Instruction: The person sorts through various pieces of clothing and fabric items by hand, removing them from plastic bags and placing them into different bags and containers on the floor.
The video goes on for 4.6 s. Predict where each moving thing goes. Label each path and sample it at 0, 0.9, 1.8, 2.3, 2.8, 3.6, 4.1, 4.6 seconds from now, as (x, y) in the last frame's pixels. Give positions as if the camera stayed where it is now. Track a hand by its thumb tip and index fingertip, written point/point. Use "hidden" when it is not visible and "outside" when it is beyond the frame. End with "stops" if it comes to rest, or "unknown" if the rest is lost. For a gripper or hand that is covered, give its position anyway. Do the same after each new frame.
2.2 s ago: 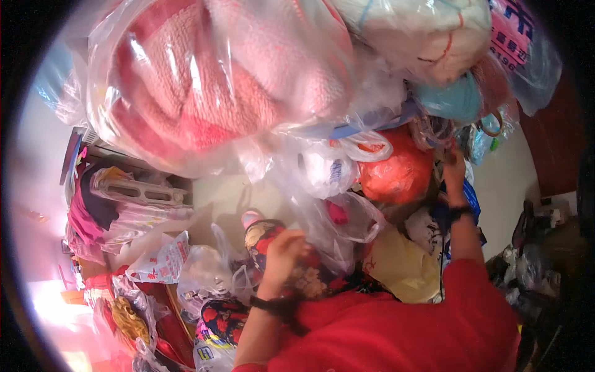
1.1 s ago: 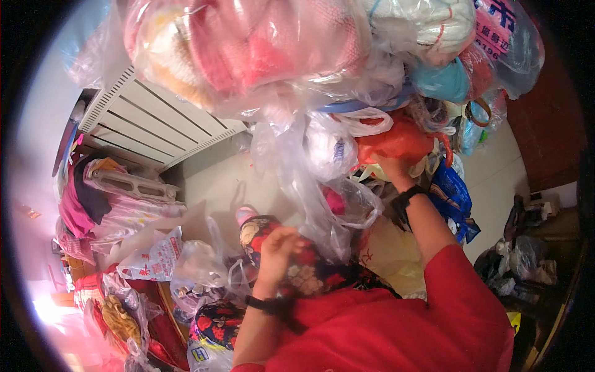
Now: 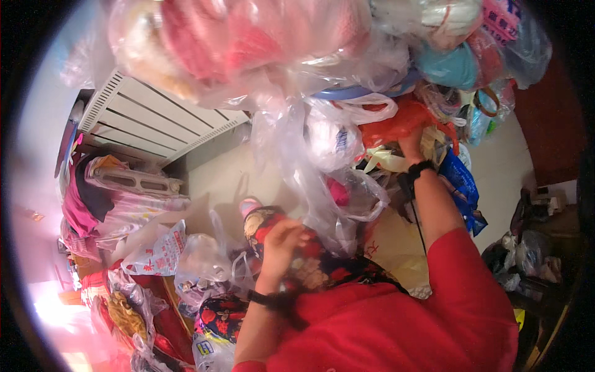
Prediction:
thin orange plastic bag: hidden hidden (280, 151) (280, 151) (304, 145) (247, 172) (169, 206) (194, 283)
clear plastic bag with blue lettering: hidden hidden hidden hidden hidden hidden (183, 217) (195, 284)
left hand: (298, 227)/(301, 222) (291, 241)/(293, 233) (251, 173)/(252, 169) (269, 163)/(272, 160) (250, 168)/(250, 162) (246, 164)/(248, 160) (191, 244)/(164, 240) (207, 278)/(201, 267)
right hand: (395, 113)/(403, 102) (299, 211)/(294, 207) (271, 161)/(271, 160) (280, 173)/(283, 174) (307, 158)/(307, 153) (262, 159)/(258, 155) (183, 184)/(188, 189) (189, 246)/(200, 255)

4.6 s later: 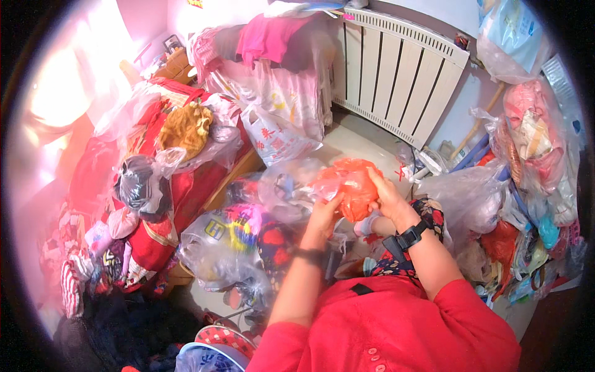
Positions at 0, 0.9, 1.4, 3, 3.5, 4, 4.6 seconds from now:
thin orange plastic bag: (349, 187) (358, 184) (367, 206) (368, 187) (364, 208) (384, 240) (384, 209)
clear plastic bag with blue lettering: (326, 188) (346, 192) (357, 209) (453, 198) (448, 208) (416, 187) (380, 219)
left hand: (346, 196)/(343, 185) (346, 200)/(347, 197) (345, 214)/(346, 197) (346, 177)/(351, 170) (338, 186)/(343, 178) (387, 198)/(389, 199) (376, 207)/(375, 204)
right hand: (372, 166)/(362, 179) (358, 194)/(359, 182) (364, 196)/(362, 191) (468, 183)/(454, 178) (442, 214)/(443, 204) (458, 180)/(447, 186) (428, 245)/(423, 239)

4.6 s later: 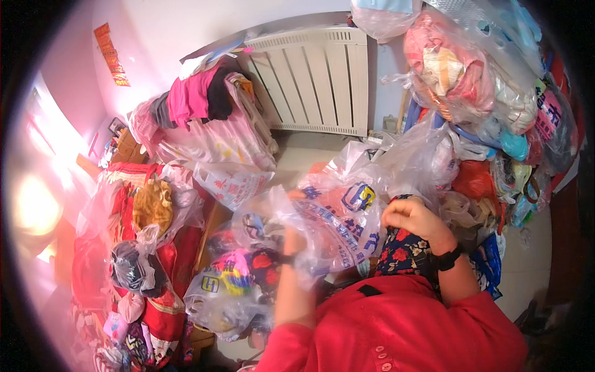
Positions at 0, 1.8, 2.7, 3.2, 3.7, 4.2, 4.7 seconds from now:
thin orange plastic bag: (327, 209) (333, 239) (323, 232) (332, 234) (351, 239) (342, 235) hidden
clear plastic bag with blue lettering: (333, 219) (376, 192) (372, 187) (385, 149) (375, 149) (382, 160) (330, 209)
left hand: (325, 210)/(325, 208) (331, 206)/(336, 198) (301, 194)/(306, 190) (318, 197)/(328, 197) (342, 202)/(343, 196) (331, 197)/(329, 187) (341, 198)/(342, 187)
right hand: (389, 222)/(383, 217) (409, 166)/(400, 160) (429, 170)/(425, 161) (442, 125)/(432, 114) (435, 143)/(434, 129) (428, 161)/(429, 146) (353, 201)/(350, 185)

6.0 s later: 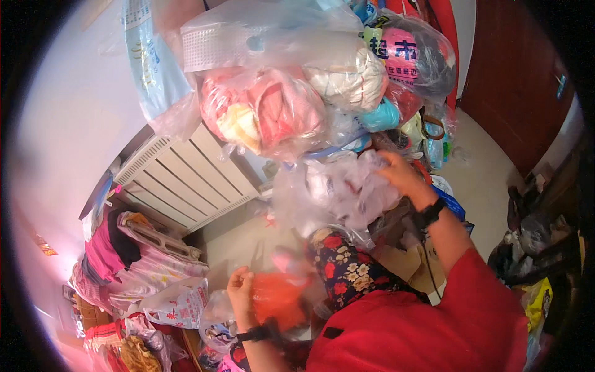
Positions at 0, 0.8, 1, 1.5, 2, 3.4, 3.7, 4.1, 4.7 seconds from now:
thin orange plastic bag: (278, 299) (275, 278) (265, 271) (277, 262) (484, 177) hidden hidden hidden hidden
clear plastic bag with blue lettering: (349, 189) (347, 136) (350, 137) (350, 137) (350, 137) hidden hidden hidden hidden
left hand: (253, 271)/(248, 264) (234, 265)/(232, 260) (221, 266)/(229, 259) (234, 265)/(245, 250) (254, 271)/(256, 268) (225, 299)/(226, 297) (229, 294)/(229, 292) stops
right hand: (374, 171)/(368, 159) (378, 114)/(383, 100) (377, 107)/(382, 100) (316, 269)/(305, 238) (487, 199)/(486, 199) (302, 242)/(306, 242) (276, 219)/(277, 217) (263, 216)/(264, 211) (258, 218)/(255, 206)

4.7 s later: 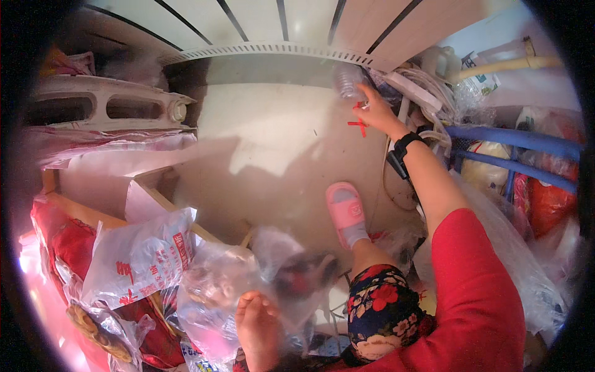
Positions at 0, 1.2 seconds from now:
right hand: (353, 105)/(358, 78) (348, 92)/(355, 87)

